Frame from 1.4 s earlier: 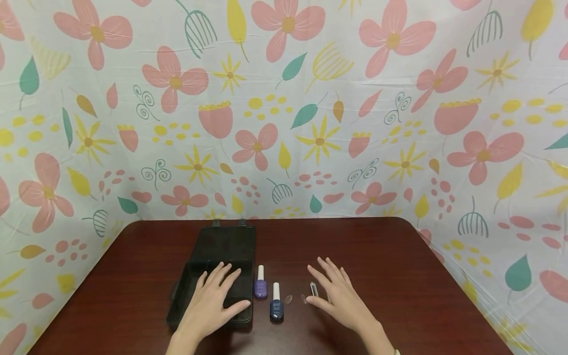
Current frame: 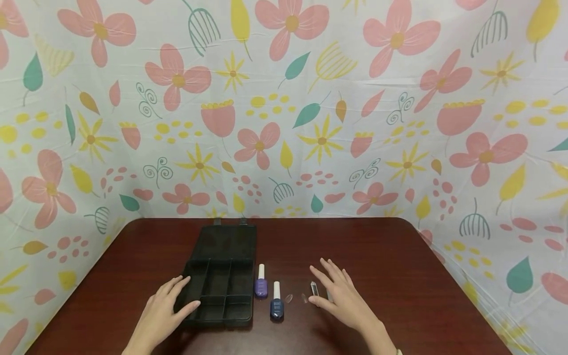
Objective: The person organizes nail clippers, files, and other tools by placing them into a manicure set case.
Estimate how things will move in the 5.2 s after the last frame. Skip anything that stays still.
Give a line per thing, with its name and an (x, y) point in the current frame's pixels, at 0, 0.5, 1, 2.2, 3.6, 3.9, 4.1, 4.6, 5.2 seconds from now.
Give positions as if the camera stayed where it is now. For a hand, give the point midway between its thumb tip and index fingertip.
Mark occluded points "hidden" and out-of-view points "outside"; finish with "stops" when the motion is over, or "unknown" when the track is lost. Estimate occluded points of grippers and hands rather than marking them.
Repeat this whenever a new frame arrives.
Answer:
left hand: (204, 288) (196, 292) (190, 297) (185, 300) stops

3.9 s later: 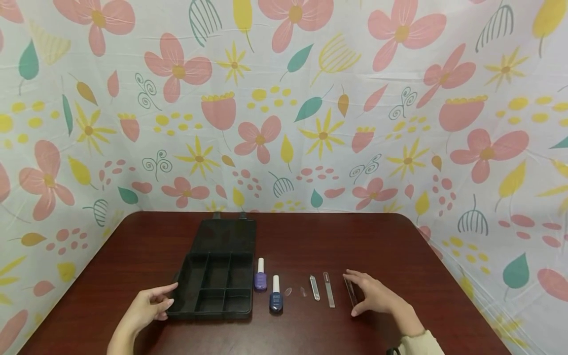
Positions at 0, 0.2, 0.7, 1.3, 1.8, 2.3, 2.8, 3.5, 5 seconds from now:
clear glass nail file: (351, 291) (351, 291) (351, 291) (351, 291) (355, 289) (355, 289) (353, 287) (343, 279) (308, 266)
right hand: (355, 293) (357, 294) (357, 292) (358, 293) (358, 288) (358, 284) (360, 276) (352, 271) (318, 258)

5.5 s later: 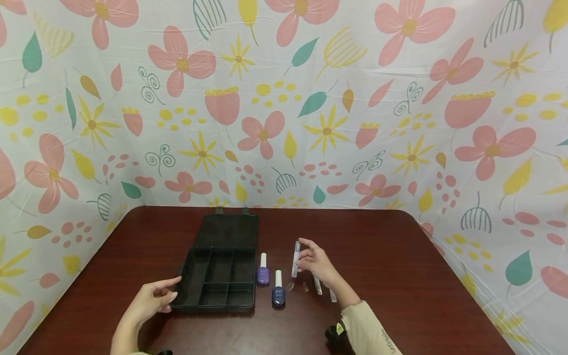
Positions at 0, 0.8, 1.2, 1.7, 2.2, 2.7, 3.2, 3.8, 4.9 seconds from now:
clear glass nail file: (296, 259) (271, 255) (259, 253) (247, 259) (242, 263) (242, 267) (241, 268) stops
right hand: (306, 252) (282, 247) (272, 244) (258, 249) (254, 253) (255, 257) (252, 259) (253, 257) (265, 254)

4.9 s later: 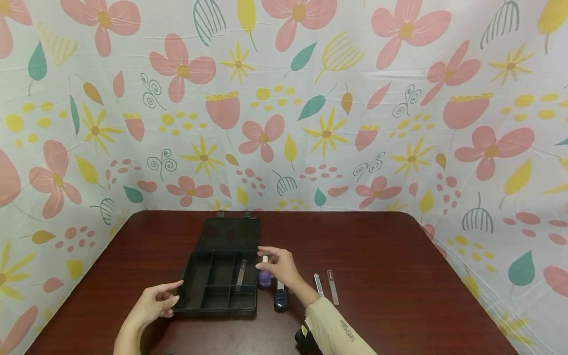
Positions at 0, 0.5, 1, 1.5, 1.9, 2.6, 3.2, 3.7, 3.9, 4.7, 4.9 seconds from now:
right hand: (266, 256) (277, 254) (286, 256) (305, 257) (312, 260) (330, 268) (337, 276) (338, 282) stops

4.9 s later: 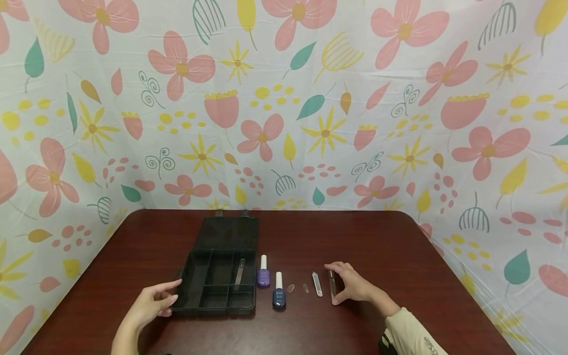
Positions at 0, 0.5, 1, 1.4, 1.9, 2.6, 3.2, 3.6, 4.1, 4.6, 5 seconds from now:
clear glass nail file: (333, 286) (336, 284) (332, 275) (331, 271) (326, 268) (305, 263) (287, 262) (281, 261) (270, 256) (258, 256) (252, 261)
right hand: (337, 284) (341, 279) (343, 270) (343, 272) (338, 266) (317, 257) (299, 257) (293, 256) (282, 249) (270, 249) (265, 253)

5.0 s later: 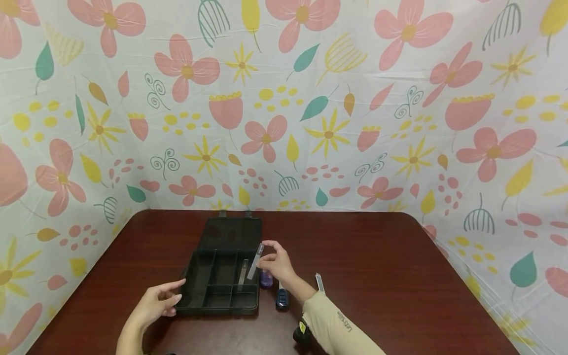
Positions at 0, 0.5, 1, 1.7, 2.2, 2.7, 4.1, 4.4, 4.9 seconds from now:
clear glass nail file: (256, 261) (254, 267) (252, 271) stops
right hand: (268, 254) (265, 259) (264, 263) (266, 260) (272, 260) (280, 260) (311, 268) (316, 271) (321, 276)

